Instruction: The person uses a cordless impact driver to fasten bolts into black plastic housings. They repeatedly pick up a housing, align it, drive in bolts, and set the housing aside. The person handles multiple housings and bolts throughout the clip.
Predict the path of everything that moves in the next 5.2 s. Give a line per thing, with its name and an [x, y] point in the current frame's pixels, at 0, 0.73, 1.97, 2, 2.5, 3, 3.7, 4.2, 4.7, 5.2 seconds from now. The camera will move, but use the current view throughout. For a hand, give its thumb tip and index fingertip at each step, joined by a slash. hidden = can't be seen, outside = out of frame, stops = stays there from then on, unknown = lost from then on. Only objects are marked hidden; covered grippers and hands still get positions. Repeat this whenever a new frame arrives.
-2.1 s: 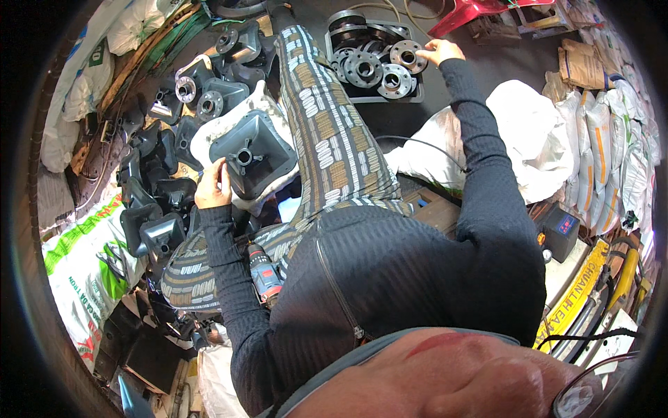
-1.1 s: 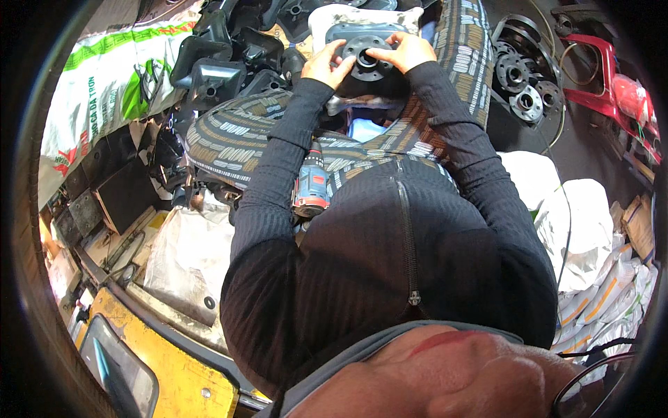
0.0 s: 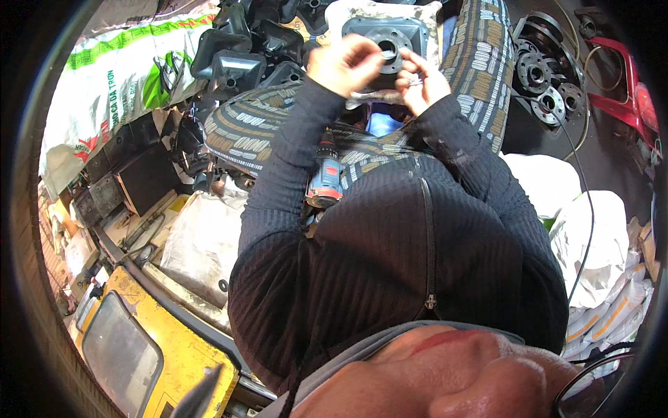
round metal flange with holes: [386, 50] [378, 48] [381, 52] [383, 52] [381, 49] [386, 51] [382, 52] [378, 55] stops
blue and red cordless driver: [325, 176] [325, 176] [325, 176] [325, 176] [325, 176] [325, 176] [323, 167] [289, 72] [311, 28] [309, 29]
left hand: [378, 63]/[376, 58] [361, 33]/[359, 30] [364, 33]/[363, 36] [364, 33]/[363, 36] [362, 29]/[365, 33] [368, 29]/[369, 35] [306, 186]/[304, 148] [300, 104]/[294, 87] [321, 58]/[312, 60] [319, 64]/[310, 55]
right hand: [417, 56]/[406, 52] [400, 43]/[400, 51] [395, 52]/[403, 61] [396, 51]/[404, 61] [396, 46]/[406, 59] [399, 48]/[406, 57] [396, 49]/[403, 51] [392, 52]/[400, 52] stops

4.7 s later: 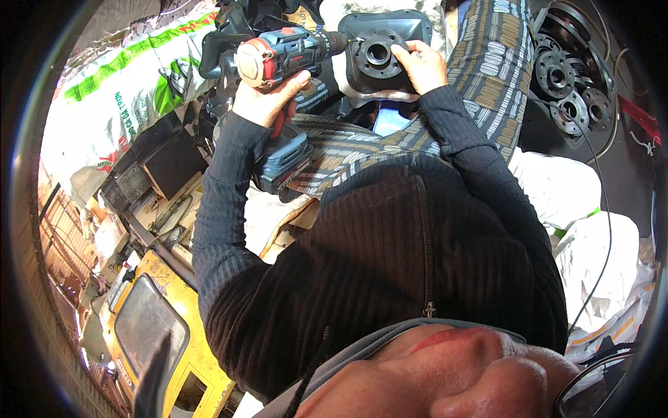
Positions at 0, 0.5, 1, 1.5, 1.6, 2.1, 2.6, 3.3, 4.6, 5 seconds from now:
blue and red cordless driver: [284, 56] [286, 53] [318, 49] [300, 39] [302, 41] [315, 51] [313, 48] [320, 127] [309, 99] [317, 87]
left hand: [305, 77]/[300, 77] [307, 81]/[300, 69] [320, 85]/[306, 53] [314, 69]/[302, 51] [317, 71]/[305, 49] [308, 81]/[305, 64] [314, 77]/[316, 54] [337, 151]/[331, 121] [314, 127]/[308, 99] [311, 119]/[312, 83]
right hand: [393, 50]/[401, 48] [392, 50]/[400, 50] [389, 50]/[398, 49] [388, 51]/[397, 52] [388, 52]/[397, 52] [390, 56]/[395, 57] [390, 50]/[397, 49] [417, 65]/[406, 58] [407, 70]/[401, 74] [392, 73]/[394, 86]

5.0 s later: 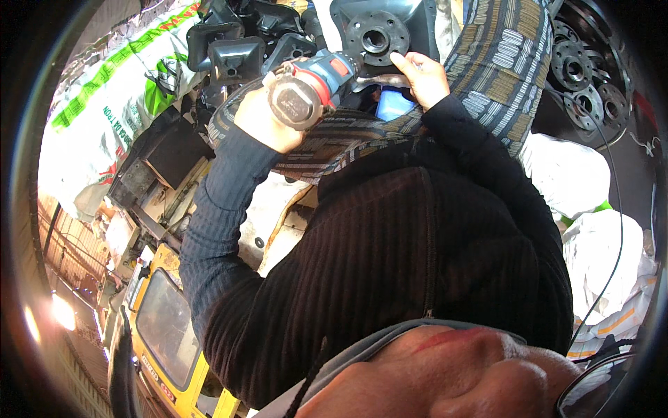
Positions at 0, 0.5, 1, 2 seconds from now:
blue and red cordless driver: [310, 87] [317, 83] [333, 127] [334, 122]
left hand: [308, 116]/[305, 77] [316, 117]/[305, 81] [335, 150]/[336, 127] [342, 140]/[340, 105]
right hand: [393, 57]/[396, 70] [391, 58]/[399, 71] [429, 70]/[413, 59] [414, 67]/[397, 65]

